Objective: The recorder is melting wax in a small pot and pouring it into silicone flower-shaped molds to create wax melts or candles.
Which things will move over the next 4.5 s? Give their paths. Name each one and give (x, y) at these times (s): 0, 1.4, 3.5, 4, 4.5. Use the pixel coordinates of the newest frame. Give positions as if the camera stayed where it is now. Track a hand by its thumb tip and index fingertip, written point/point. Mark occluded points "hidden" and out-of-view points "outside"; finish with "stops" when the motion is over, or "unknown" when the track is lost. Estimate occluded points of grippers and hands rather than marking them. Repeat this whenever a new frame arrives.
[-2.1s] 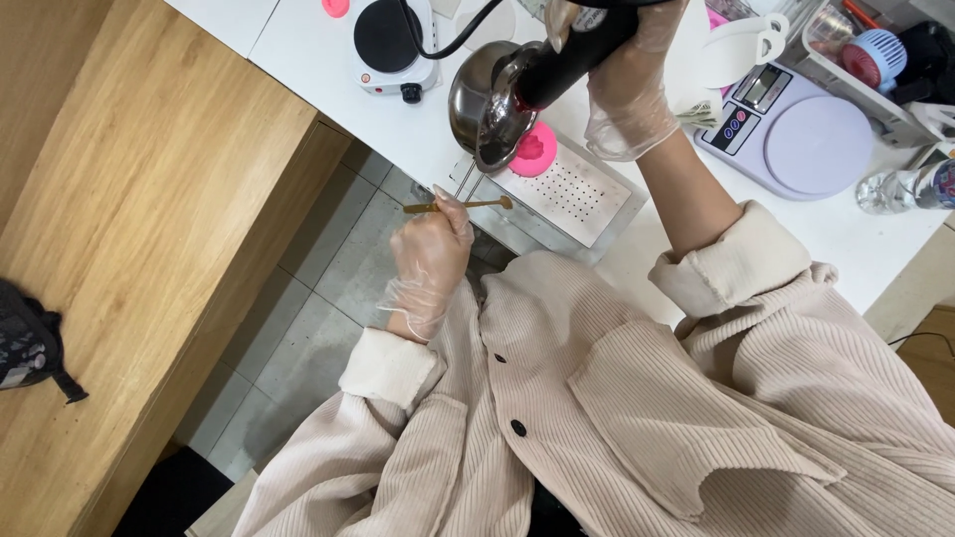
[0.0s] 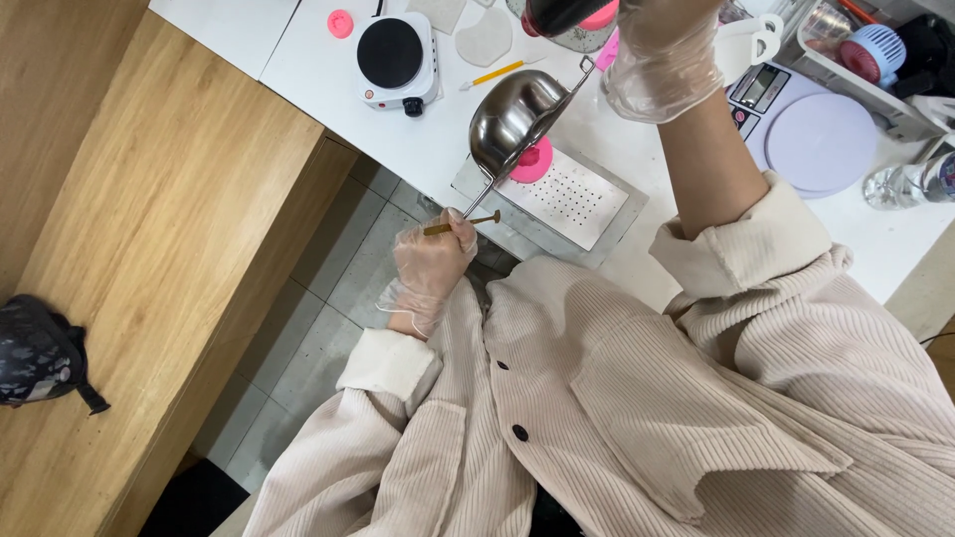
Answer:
steel melting pot with wire handle: (515, 119) (509, 147) (452, 107) (344, 87) (325, 69)
black heat gun with red tip: (560, 13) outside hidden hidden outside
small gold spoon: (460, 224) (465, 234) (459, 201) (402, 166) (396, 147)
left hand: (454, 210)/(454, 239) (470, 218)/(463, 241) (447, 189)/(477, 224) (402, 168)/(427, 181) (395, 138)/(420, 162)
right hand: (650, 12)/outside (433, 14)/outside unknown

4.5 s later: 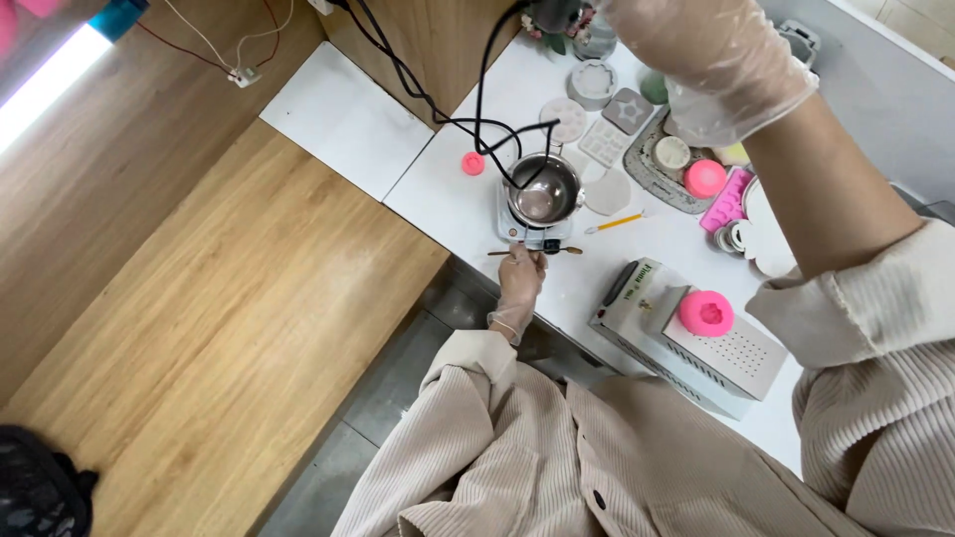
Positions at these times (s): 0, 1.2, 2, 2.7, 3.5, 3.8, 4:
steel melting pot with wire handle: (542, 189) (574, 245) stops
black heat gun with red tip: (555, 15) (508, 29) (399, 186) (334, 237) (525, 294) stops
small gold spoon: (534, 251) hidden (564, 259) stops
left hand: (515, 238)/(538, 263) (544, 219)/(550, 202) (464, 256)/(441, 231) (418, 384)/(412, 384) (617, 447)/(620, 423) (663, 382)/(675, 349) (672, 381)/(681, 347)
right hand: (597, 24)/(601, 3) (439, 52)/(452, 1) (372, 217)/(352, 181) (345, 278)/(317, 272) (704, 442)/(749, 414) (709, 413)/(766, 379) (700, 416)/(746, 368)

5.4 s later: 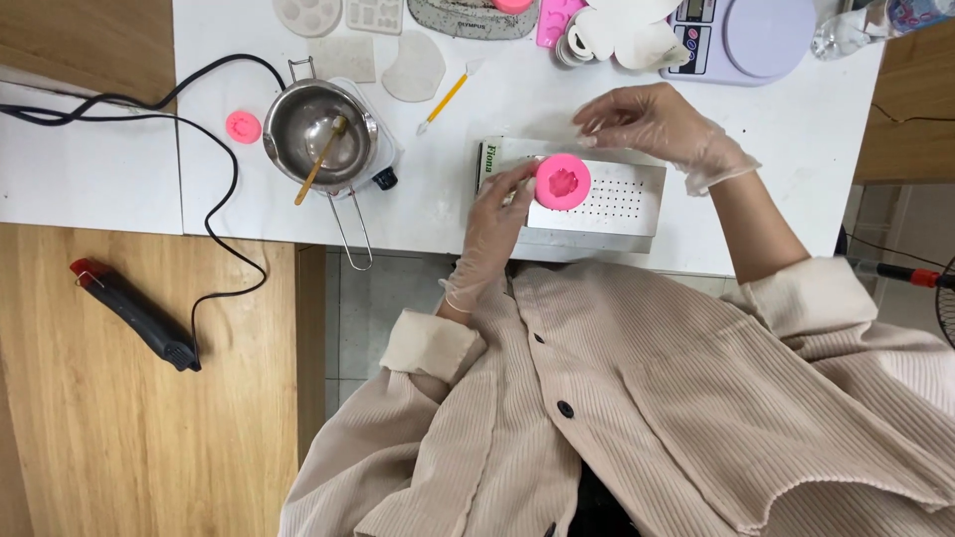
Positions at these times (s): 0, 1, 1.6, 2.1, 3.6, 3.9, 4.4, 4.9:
left hand: (536, 186)/(535, 161) (550, 169)/(547, 152) (552, 170)/(551, 153) (553, 171)/(552, 155) (547, 175)/(532, 155) (547, 177)/(535, 156) stops
right hand: (591, 147)/(580, 122) (566, 159)/(551, 141) (566, 161)/(551, 142) (568, 172)/(554, 144) (585, 170)/(613, 175) (582, 179)/(612, 185) (601, 179)/(611, 174) (593, 176)/(598, 172)

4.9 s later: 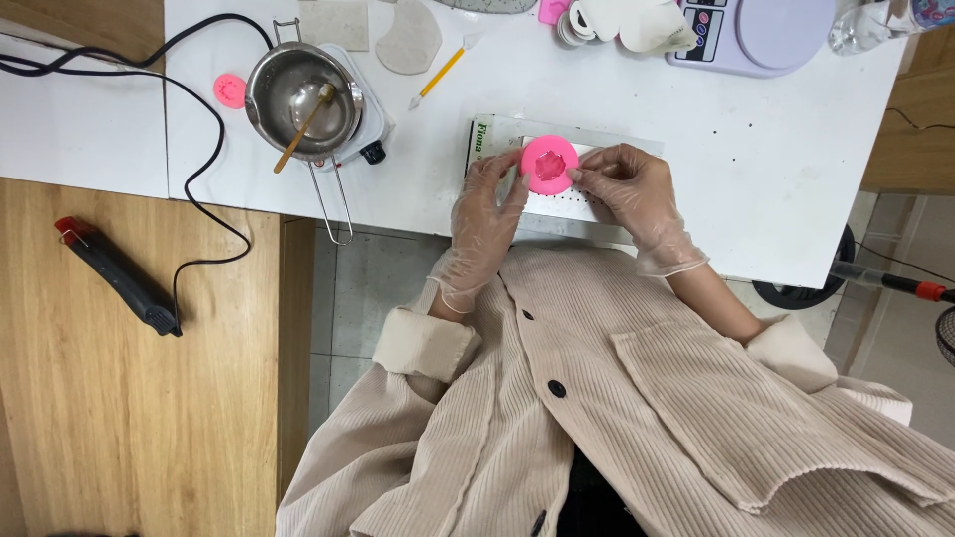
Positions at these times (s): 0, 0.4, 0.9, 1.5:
right hand: (575, 173)/(582, 168) (568, 177)/(583, 167) (568, 181)/(584, 171) (601, 158)/(599, 164)

